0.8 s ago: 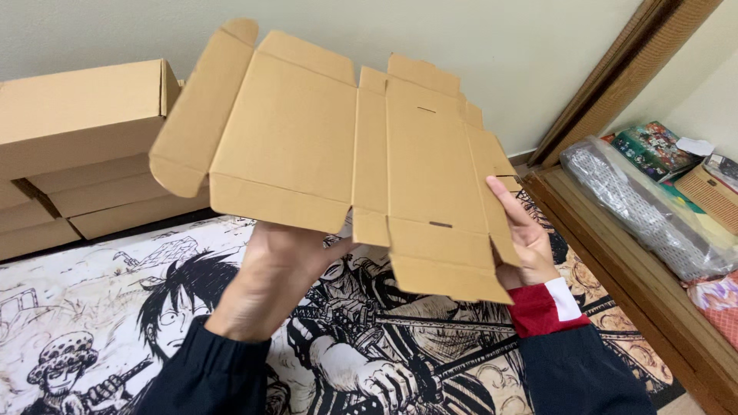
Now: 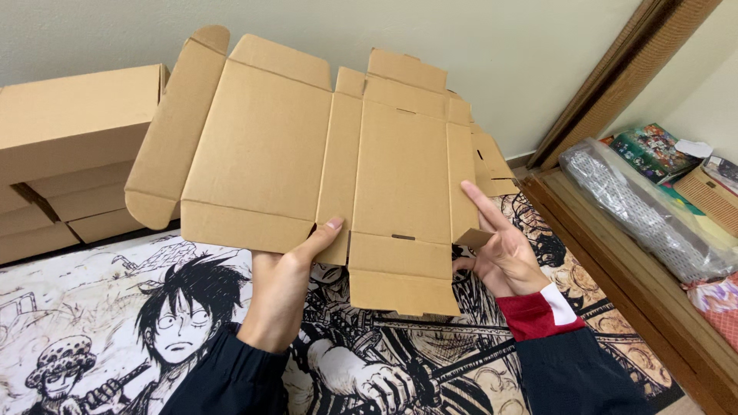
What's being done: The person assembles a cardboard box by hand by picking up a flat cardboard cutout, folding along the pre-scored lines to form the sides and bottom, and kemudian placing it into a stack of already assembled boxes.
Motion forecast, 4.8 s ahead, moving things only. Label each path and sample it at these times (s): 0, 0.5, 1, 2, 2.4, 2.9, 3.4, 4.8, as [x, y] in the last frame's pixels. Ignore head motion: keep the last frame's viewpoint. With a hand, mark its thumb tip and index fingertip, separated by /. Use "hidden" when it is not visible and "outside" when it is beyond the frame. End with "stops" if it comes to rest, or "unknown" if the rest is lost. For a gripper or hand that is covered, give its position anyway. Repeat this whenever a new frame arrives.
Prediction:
brown cardboard mailer box: [346, 167] [351, 170] [387, 180] [377, 169] [407, 163] [378, 182] [391, 193] [405, 253]
left hand: [341, 223]/[314, 198] [348, 222]/[332, 201] [360, 236]/[362, 237] [340, 229]/[343, 218] [376, 250]/[388, 253] [371, 250]/[361, 236] [365, 259]/[370, 292] [296, 206]/[321, 220]
right hand: [494, 249]/[470, 187] [456, 256]/[466, 180] [440, 250]/[466, 183] [457, 249]/[466, 185] [435, 248]/[473, 186] [391, 285]/[440, 208] [390, 310]/[401, 260] [469, 271]/[443, 267]

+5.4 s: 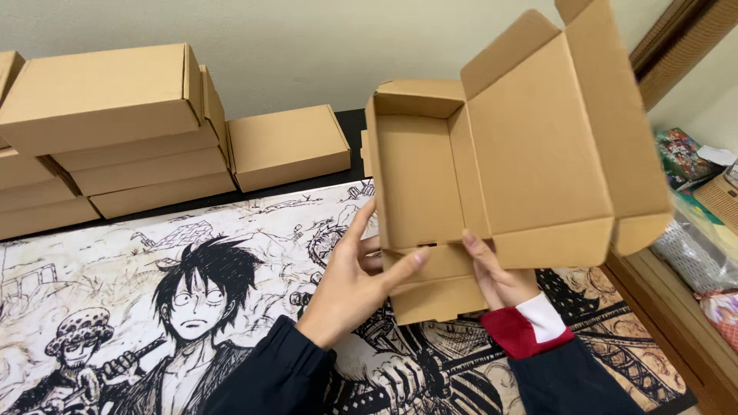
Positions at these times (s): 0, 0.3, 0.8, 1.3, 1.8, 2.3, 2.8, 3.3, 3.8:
brown cardboard mailer box: [467, 179] [453, 173] [414, 191] [500, 224] [417, 188] [434, 228] [421, 190] [421, 188] [394, 212]
left hand: [422, 257]/[378, 192] [404, 250]/[374, 208] [419, 257]/[420, 253] [447, 310]/[440, 275] [444, 279]/[422, 277] [381, 274]/[343, 184] [340, 223]/[344, 183] [306, 231]/[343, 198] [326, 211]/[307, 204]
right hand: [467, 236]/[465, 216] [491, 242]/[466, 236] [437, 230]/[439, 238] [449, 245]/[459, 223] [463, 228]/[458, 212] [493, 196]/[493, 178] [514, 215]/[500, 190] [500, 230]/[491, 214] [460, 237]/[478, 202]

